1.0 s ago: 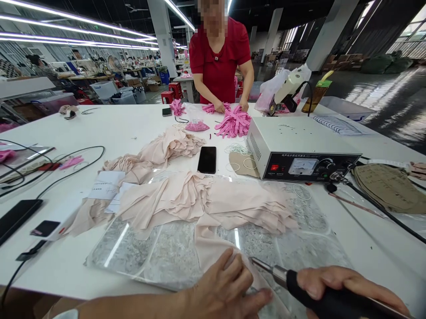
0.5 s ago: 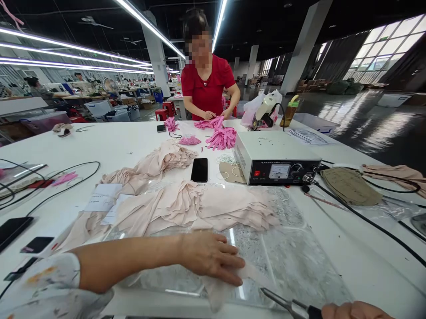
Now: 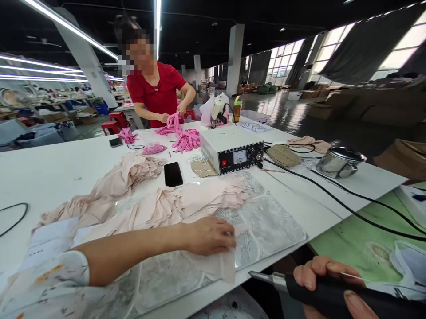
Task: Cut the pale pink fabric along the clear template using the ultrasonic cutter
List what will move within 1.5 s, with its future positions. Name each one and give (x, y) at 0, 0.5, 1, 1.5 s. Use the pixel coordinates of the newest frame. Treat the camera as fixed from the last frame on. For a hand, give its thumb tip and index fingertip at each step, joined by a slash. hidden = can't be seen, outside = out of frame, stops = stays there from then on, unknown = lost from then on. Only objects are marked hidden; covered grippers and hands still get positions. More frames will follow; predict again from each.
black-handled ultrasonic cutter: hidden (362, 302) (360, 297) (349, 288)
pale pink fabric piece: (218, 255) (212, 248) stops
left hand: (226, 248)/(230, 245) (229, 241)/(235, 239) (236, 245)/(238, 247) (236, 243)/(239, 246)

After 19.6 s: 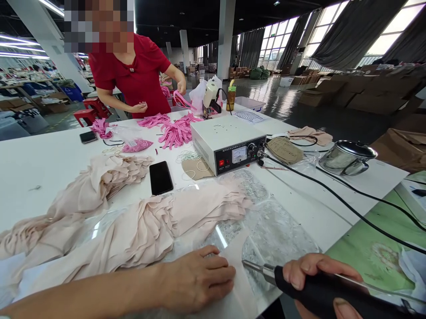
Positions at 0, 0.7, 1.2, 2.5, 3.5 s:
black-handled ultrasonic cutter: (339, 297) (336, 283) (356, 282) (351, 264) (329, 251)
pale pink fabric piece: (225, 288) (218, 287) (220, 283) (224, 276) (216, 280)
left hand: (227, 293)/(229, 291) (222, 271)/(226, 275) (234, 270)/(235, 268) (231, 264)/(236, 264) (230, 270)/(232, 270)
right hand: (343, 292)/(325, 270) (322, 268)/(317, 256) (326, 263)/(315, 246) (315, 240)/(310, 228) (310, 238)/(307, 226)

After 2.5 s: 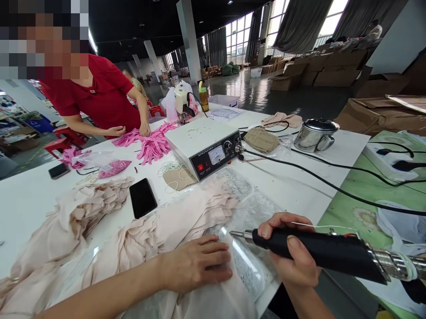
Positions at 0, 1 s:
black-handled ultrasonic cutter: (323, 252) (304, 241)

